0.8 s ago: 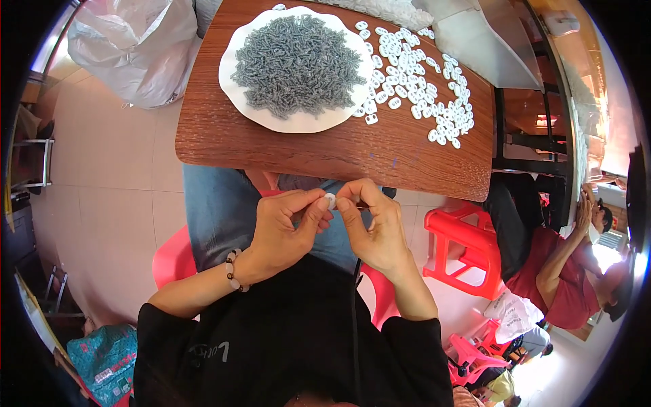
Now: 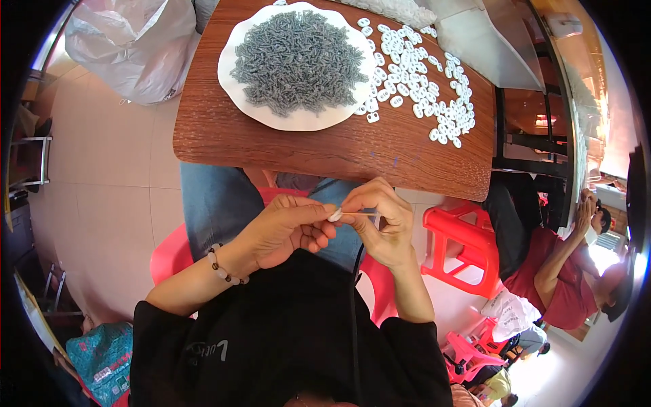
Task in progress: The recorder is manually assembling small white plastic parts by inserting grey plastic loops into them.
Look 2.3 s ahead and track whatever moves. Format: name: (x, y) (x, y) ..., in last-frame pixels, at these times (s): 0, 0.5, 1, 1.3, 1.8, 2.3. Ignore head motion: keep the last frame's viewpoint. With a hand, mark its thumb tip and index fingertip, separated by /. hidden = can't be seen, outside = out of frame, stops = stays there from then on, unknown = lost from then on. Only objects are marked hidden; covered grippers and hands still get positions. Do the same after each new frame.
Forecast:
small white oval plastic part: (336, 215) (327, 197) stops
thin needle-like pick tool: (360, 214) (362, 194) (363, 191) (360, 191) (360, 189) (362, 195)
left hand: (327, 203)/(335, 220) (331, 208)/(332, 199) (329, 207)/(328, 204) (328, 207)/(325, 203) (329, 211)/(322, 214) (325, 206)/(319, 215)
right hand: (340, 218)/(349, 209) (336, 200)/(339, 199) (335, 198)/(337, 195) (337, 196)/(338, 196) (338, 198)/(335, 198) (333, 203)/(333, 202)

